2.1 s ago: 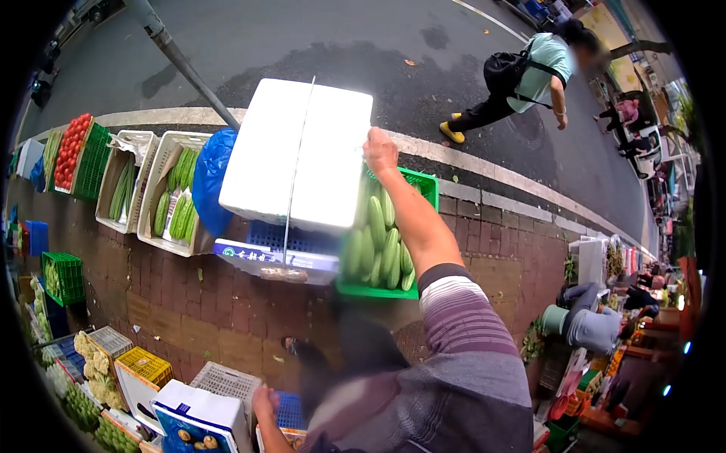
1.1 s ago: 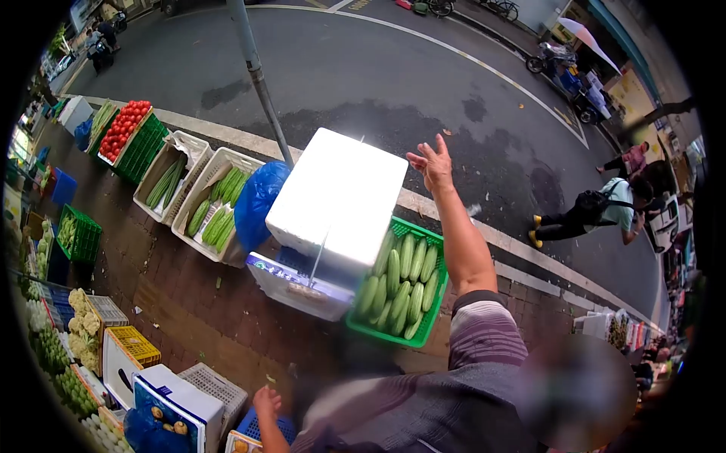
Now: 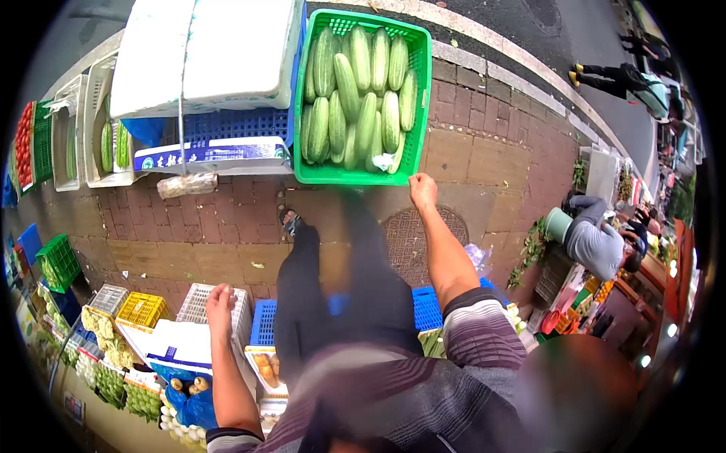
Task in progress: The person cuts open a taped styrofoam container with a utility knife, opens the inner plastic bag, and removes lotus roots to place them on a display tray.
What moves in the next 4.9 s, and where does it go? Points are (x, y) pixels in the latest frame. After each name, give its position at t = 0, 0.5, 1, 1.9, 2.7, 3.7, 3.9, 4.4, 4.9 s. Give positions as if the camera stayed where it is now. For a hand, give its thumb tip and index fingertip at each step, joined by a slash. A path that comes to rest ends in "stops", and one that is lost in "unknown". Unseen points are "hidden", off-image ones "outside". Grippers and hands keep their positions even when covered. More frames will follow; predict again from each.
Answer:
crumpled white scrap: (382, 162) (382, 162) (381, 166) outside outside stops
left hand: (226, 287)/(227, 285) (270, 301)/(271, 302) (271, 292)/(271, 292) (261, 297)/(264, 298) (277, 329)/(278, 324) (283, 369)/(289, 365) (250, 386)/(257, 383) (196, 406)/(198, 400) (192, 402)/(189, 392)
right hand: (411, 177)/(413, 179) (401, 156)/(400, 158) (394, 166)/(394, 168) (548, 0)/outside (423, 204)/(425, 196) (249, 288)/(249, 271) (197, 298)/(198, 284) (173, 390)/(173, 383) (183, 398)/(181, 392)

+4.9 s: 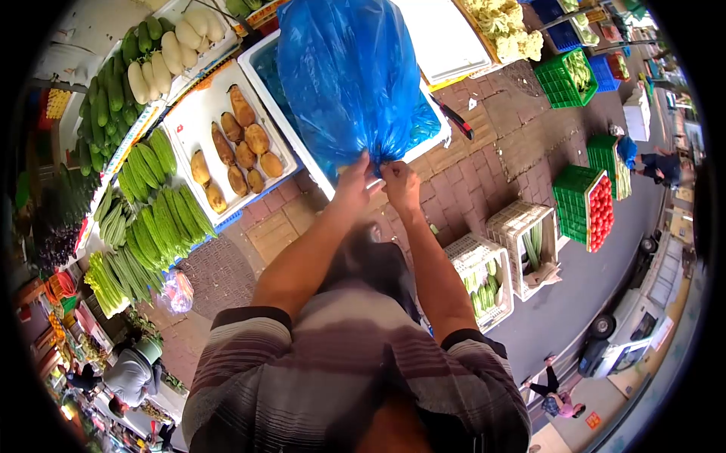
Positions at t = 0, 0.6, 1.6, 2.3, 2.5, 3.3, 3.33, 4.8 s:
large blue plastic bag of lotus roots: (349, 77) (349, 81) (344, 83) (344, 87) (339, 88) (343, 80) stops
left hand: (364, 152)/(372, 156) (363, 160)/(370, 159) (368, 155)/(374, 163) (368, 156)/(370, 161) (371, 174)/(364, 178) (377, 168)/(370, 161) (376, 168)/(370, 161) (369, 170)/(365, 160)
right hand: (383, 166)/(386, 168) (387, 170)/(385, 170) (373, 175)/(380, 172) (375, 183)/(377, 173) (391, 170)/(392, 168) (395, 172)/(390, 169) (393, 169)/(389, 168) (380, 160)/(382, 157)

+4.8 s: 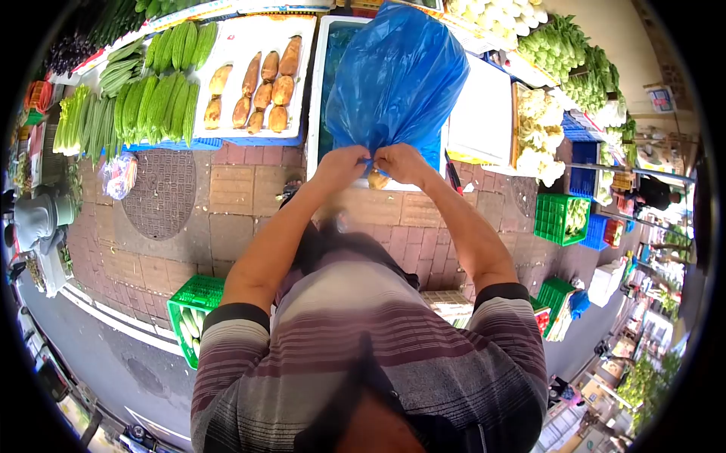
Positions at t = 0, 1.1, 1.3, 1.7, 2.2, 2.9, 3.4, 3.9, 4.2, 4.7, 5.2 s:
large blue plastic bag of lotus roots: (396, 82) (395, 84) (392, 81) (386, 82) (389, 87) (388, 91) (386, 92) (382, 96) stops
left hand: (363, 166)/(366, 155) (365, 173)/(360, 166) (365, 172)/(358, 170) (362, 173)/(360, 181) (362, 172)/(367, 172) (365, 169)/(368, 173) (364, 169)/(361, 168) stops

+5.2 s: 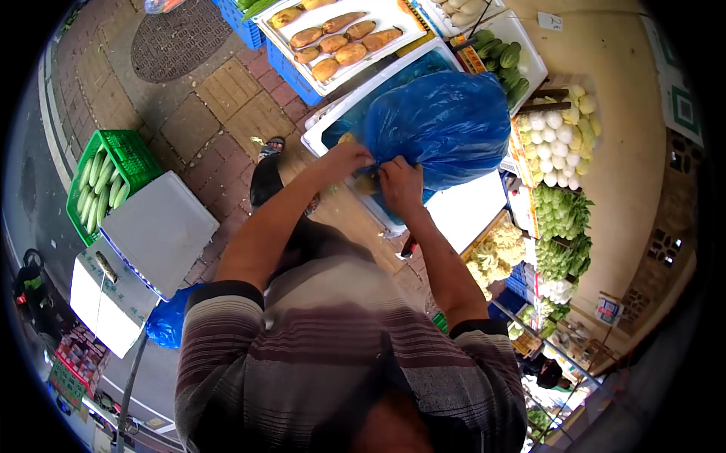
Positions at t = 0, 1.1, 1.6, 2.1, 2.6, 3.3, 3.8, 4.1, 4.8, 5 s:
left hand: (369, 162)/(368, 160) (372, 175)/(372, 165) (370, 168)/(368, 161) (371, 164)/(372, 158) (367, 172)/(368, 165) (369, 169)/(370, 161) (364, 170)/(366, 162) (363, 172)/(364, 165) (363, 146)/(364, 142) (369, 152)/(375, 146)
right hand: (382, 173)/(383, 176) (385, 167)/(385, 167) (385, 164)/(386, 164) (385, 170)/(385, 170) (386, 164)/(385, 165) (383, 167)/(383, 169) (383, 166)/(382, 168) (382, 167)/(382, 170) (367, 178)/(365, 176) (368, 173)/(361, 174)

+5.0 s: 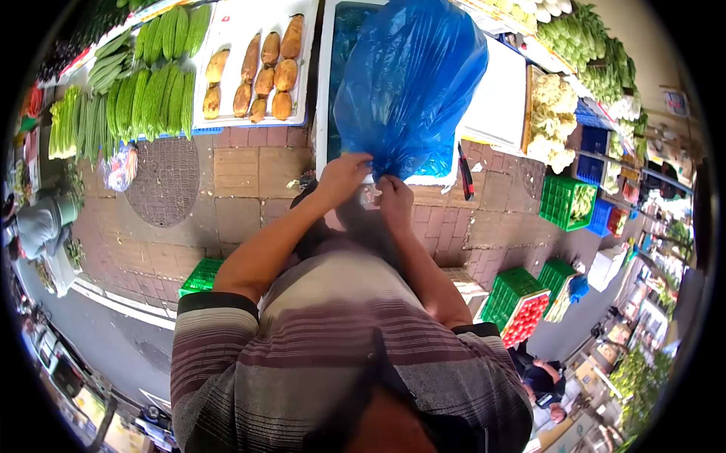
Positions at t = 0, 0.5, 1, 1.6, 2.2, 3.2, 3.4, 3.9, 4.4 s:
large blue plastic bag of lotus roots: (408, 85) (413, 86) (414, 80) (418, 81) (414, 86) (435, 86) stops
right hand: (384, 180)/(379, 181) (382, 176)/(375, 179) (364, 180)/(365, 182) (377, 177)/(371, 175) (364, 178)/(358, 180) (368, 174)/(366, 177) (371, 176)/(369, 177) (374, 179)/(366, 177) (364, 172)/(363, 177)

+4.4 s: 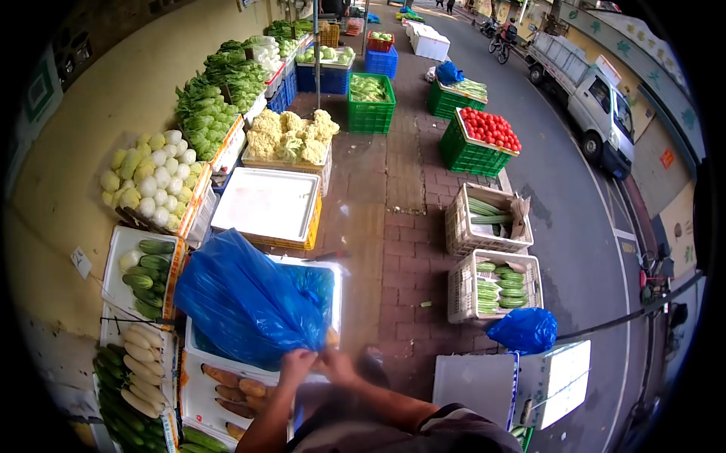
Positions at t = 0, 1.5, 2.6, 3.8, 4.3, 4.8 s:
right hand: (316, 359)/(322, 358) (326, 353)/(324, 357) (328, 350)/(326, 352) (324, 359)/(326, 353) (326, 358)/(330, 354) (330, 349)/(332, 349)

